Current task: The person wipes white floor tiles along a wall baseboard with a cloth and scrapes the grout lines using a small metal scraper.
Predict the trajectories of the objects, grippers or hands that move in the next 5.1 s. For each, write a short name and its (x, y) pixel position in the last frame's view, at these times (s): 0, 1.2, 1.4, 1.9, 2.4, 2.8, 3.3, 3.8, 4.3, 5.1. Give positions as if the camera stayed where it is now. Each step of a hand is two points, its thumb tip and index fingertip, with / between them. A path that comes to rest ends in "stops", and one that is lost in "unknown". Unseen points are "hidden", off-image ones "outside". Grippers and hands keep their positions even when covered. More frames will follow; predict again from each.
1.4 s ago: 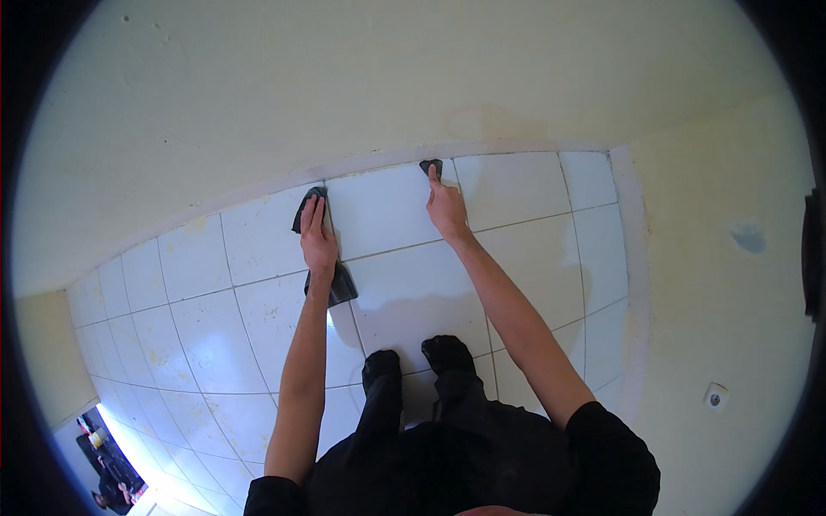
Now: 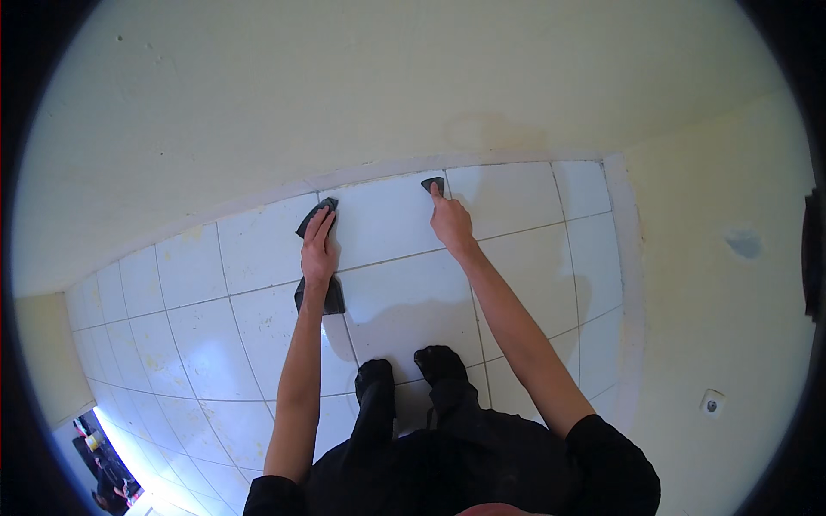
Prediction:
dark gray cloth: (323, 273) (321, 273) (321, 274) (324, 280) (321, 274) (322, 273) (323, 272) (322, 272) (322, 256) (398, 247)
small metal scraper: (435, 190) (435, 185) (433, 186) (301, 215) (420, 187) (411, 186) (412, 187) (399, 187) (268, 304) (494, 218)
right hand: (440, 208)/(437, 184) (437, 198)/(431, 178) (435, 203)/(431, 180) (329, 256)/(304, 229) (427, 208)/(424, 181) (411, 200)/(416, 180) (410, 202)/(412, 176) (402, 213)/(401, 180) (299, 325)/(271, 303) (486, 236)/(496, 211)

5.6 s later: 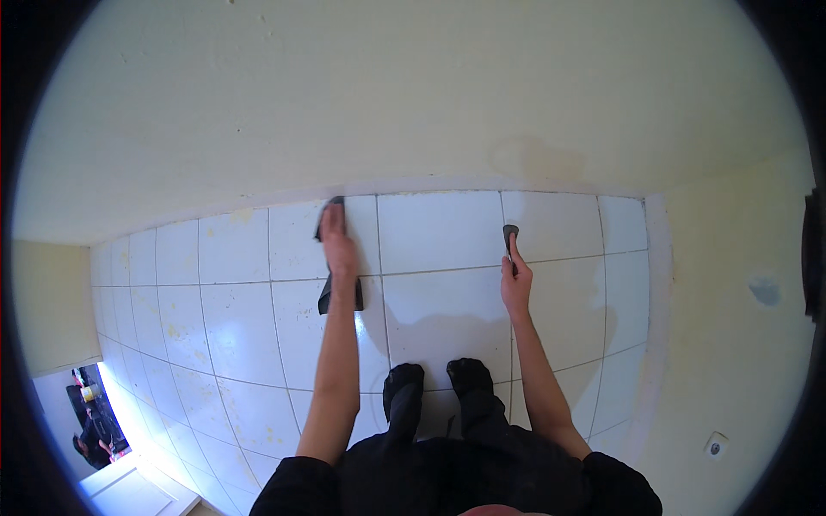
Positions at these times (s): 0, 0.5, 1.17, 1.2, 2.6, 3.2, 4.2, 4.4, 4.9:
dark gray cloth: (339, 262) (435, 279) (349, 258) (347, 258) (453, 260) (329, 269) (434, 328) (435, 310) (448, 275)
small metal scraper: (511, 241) (537, 243) (514, 249) (508, 246) (537, 251) (529, 245) (493, 313) (527, 296) (521, 289)
left hand: (337, 232)/(337, 206) (477, 280)/(493, 263) (379, 232)/(388, 202) (367, 234)/(376, 203) (499, 250)/(519, 231) (342, 242)/(342, 212) (448, 313)/(468, 310) (455, 293)/(475, 272) (488, 256)/(503, 234)
right hand: (505, 259)/(513, 235) (526, 260)/(538, 238) (510, 266)/(516, 243) (506, 264)/(509, 241) (527, 263)/(536, 244) (523, 260)/(529, 241) (498, 322)/(484, 317) (535, 310)/(525, 300) (529, 302)/(520, 291)

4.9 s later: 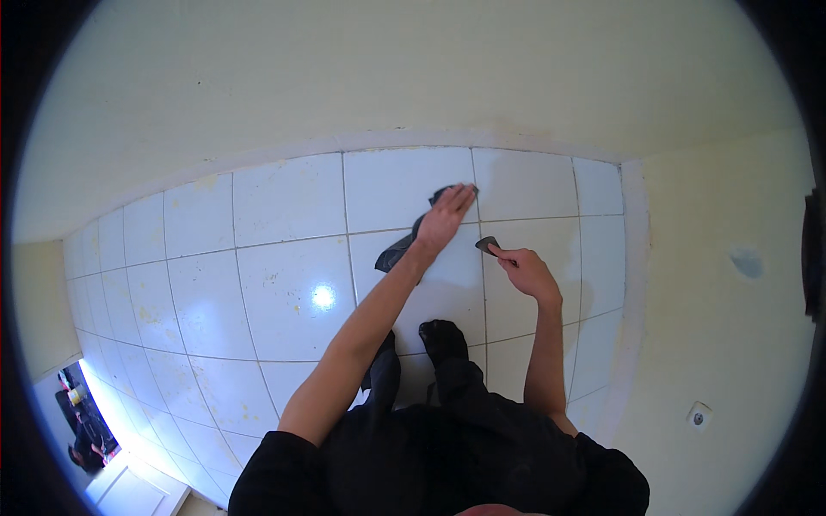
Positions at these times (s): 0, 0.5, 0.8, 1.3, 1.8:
dark gray cloth: (416, 235) (351, 229) (343, 231) (344, 232) hidden
small metal scraper: (492, 248) (475, 235) (465, 227) (412, 221) (410, 219)
left hand: (456, 215)/(472, 192) (341, 190)/(346, 160) (333, 193)/(337, 163) (334, 194)/(338, 163) unknown
right hand: (501, 261)/(491, 250) (482, 256)/(472, 236) (471, 247)/(466, 224) (424, 247)/(412, 219) (419, 243)/(411, 218)

